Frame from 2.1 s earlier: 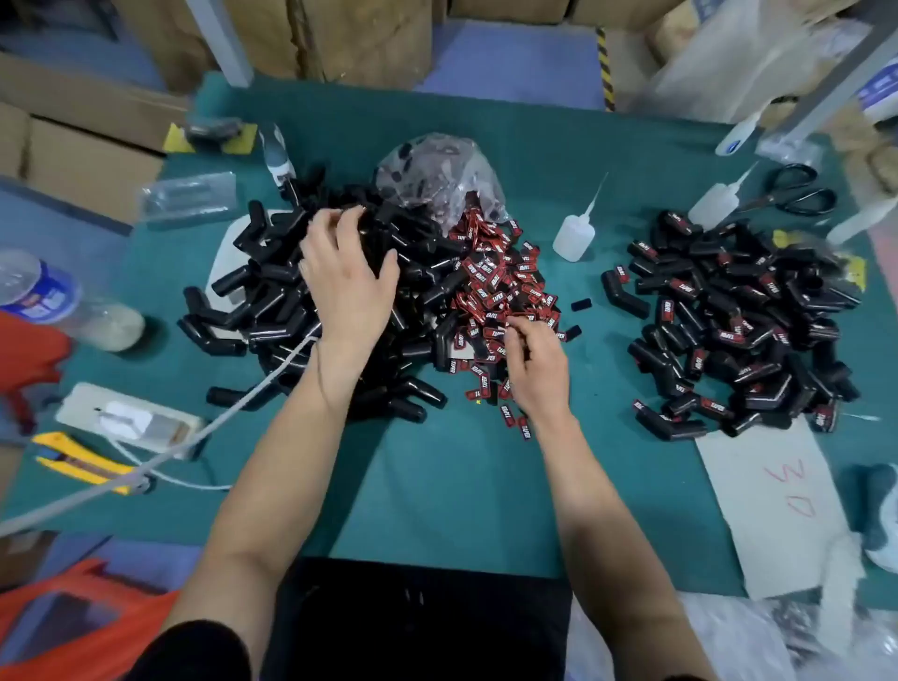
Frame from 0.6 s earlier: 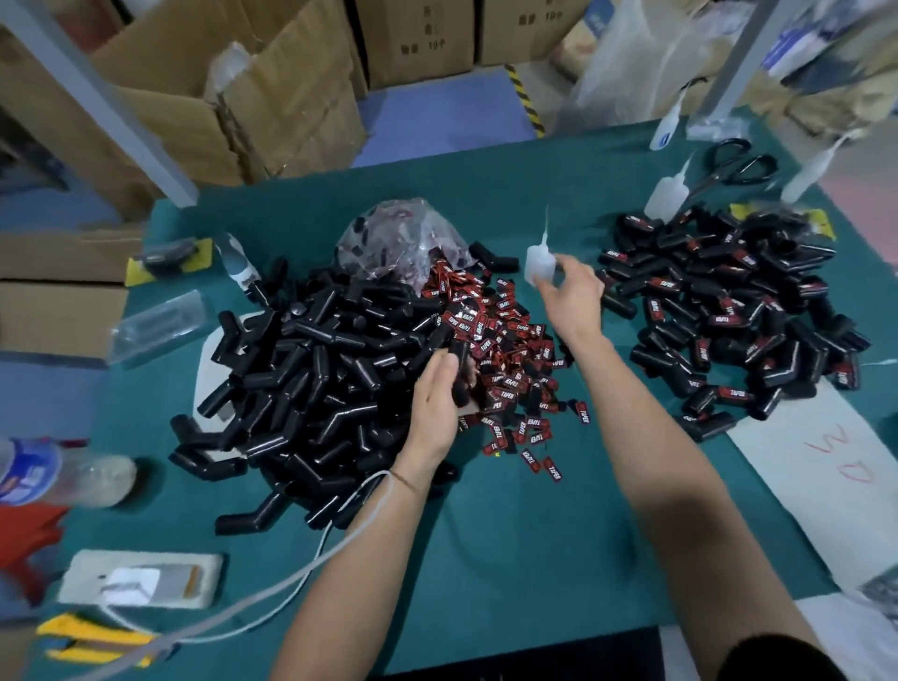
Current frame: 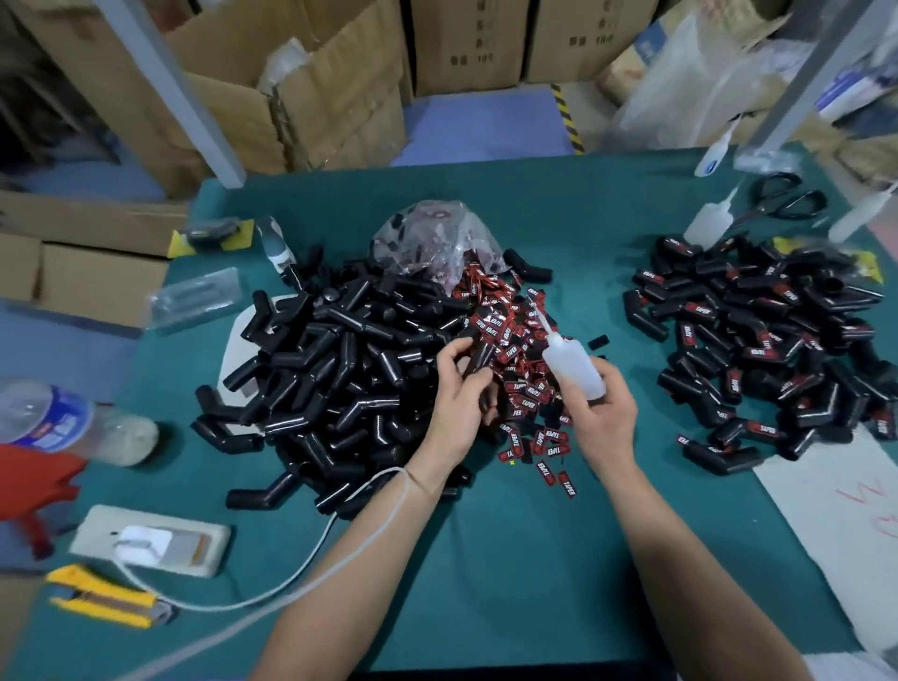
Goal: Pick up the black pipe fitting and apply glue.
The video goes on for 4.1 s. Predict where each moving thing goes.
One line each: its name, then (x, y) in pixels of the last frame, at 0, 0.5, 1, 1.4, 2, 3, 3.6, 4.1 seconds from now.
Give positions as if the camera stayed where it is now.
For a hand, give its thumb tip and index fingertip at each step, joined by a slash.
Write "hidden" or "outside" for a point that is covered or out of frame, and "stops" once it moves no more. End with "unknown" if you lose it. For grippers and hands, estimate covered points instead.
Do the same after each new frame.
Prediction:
translucent glue bottle with needle tip: (572, 366) (628, 368) (631, 365) (628, 367) (612, 335) (604, 308) stops
black angled pipe fitting: (480, 361) (489, 353) (499, 361) (490, 361) (475, 345) (472, 328) stops
left hand: (486, 372)/(477, 346) (491, 366)/(482, 339) (494, 369)/(494, 336) (488, 369)/(485, 346) (472, 351)/(469, 328) (467, 333)/(461, 307) stops
right hand: (564, 377)/(572, 359) (622, 368)/(623, 356) (634, 360)/(626, 354) (621, 365)/(618, 357) (608, 330)/(599, 327) (595, 301)/(584, 304) stops

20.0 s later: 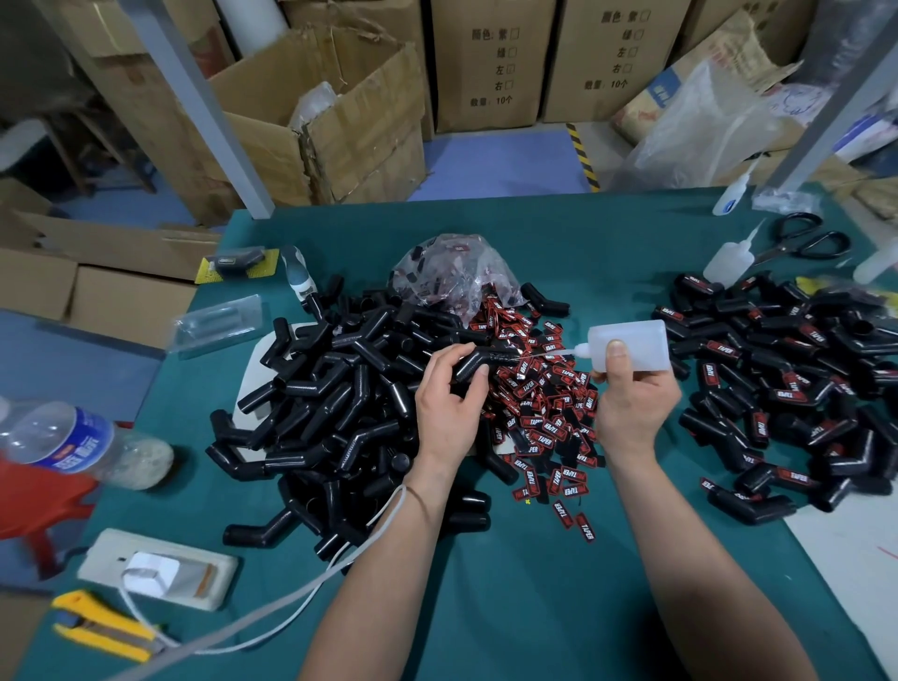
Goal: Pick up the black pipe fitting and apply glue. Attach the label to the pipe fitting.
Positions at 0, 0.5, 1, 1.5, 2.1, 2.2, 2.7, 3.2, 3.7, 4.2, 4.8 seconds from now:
translucent glue bottle with needle tip: (626, 347) (623, 345) (589, 352) (603, 353) stops
black angled pipe fitting: (483, 357) (481, 355) (483, 356) (484, 356) (484, 357) (485, 357) (494, 364) stops
small red and black label: hidden hidden hidden hidden hidden (554, 378) (540, 352) (521, 369) (518, 373) (515, 374) (513, 367)
left hand: (478, 367)/(470, 347) (478, 367)/(469, 346) (476, 368)/(468, 347) (478, 368)/(471, 347) (482, 366)/(475, 343) (483, 366)/(476, 344) (487, 373)/(486, 351) (504, 379)/(498, 353) (505, 382)/(498, 356) (503, 379)/(500, 358) (493, 372)/(490, 353)
right hand: (618, 341)/(608, 346) (613, 338)/(605, 343) (585, 352)/(602, 331) (611, 344)/(633, 329) (558, 376)/(563, 374) (558, 376)/(563, 378) (553, 362)/(547, 350) (532, 376)/(526, 363) (531, 378)/(525, 370) (527, 378)/(522, 369) (532, 364)/(528, 353)

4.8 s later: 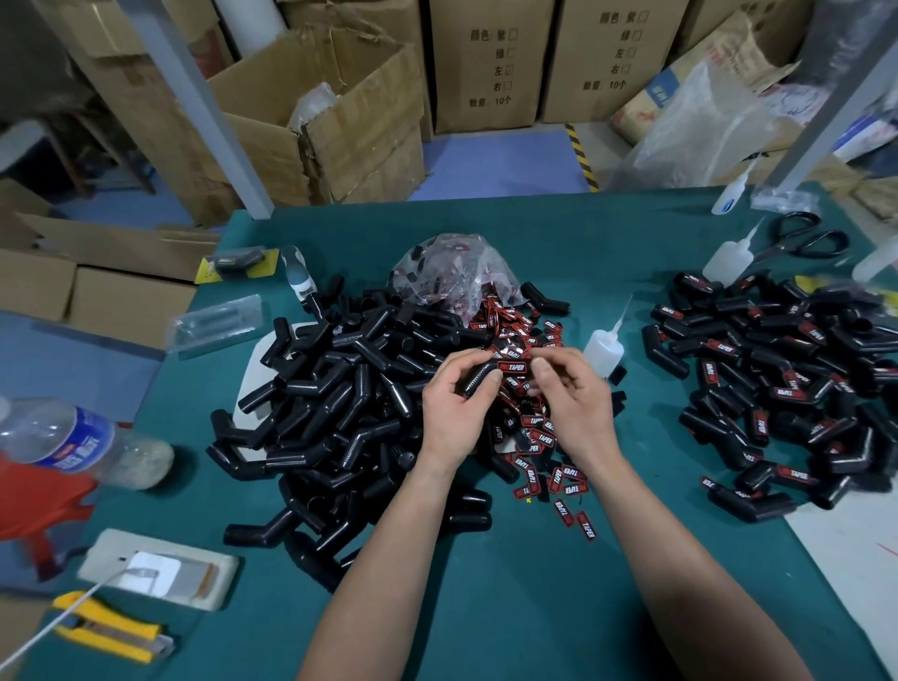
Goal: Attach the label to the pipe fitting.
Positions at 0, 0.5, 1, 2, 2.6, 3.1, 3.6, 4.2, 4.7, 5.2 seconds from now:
right hand: (533, 363)/(529, 352) (514, 377)/(521, 356) stops

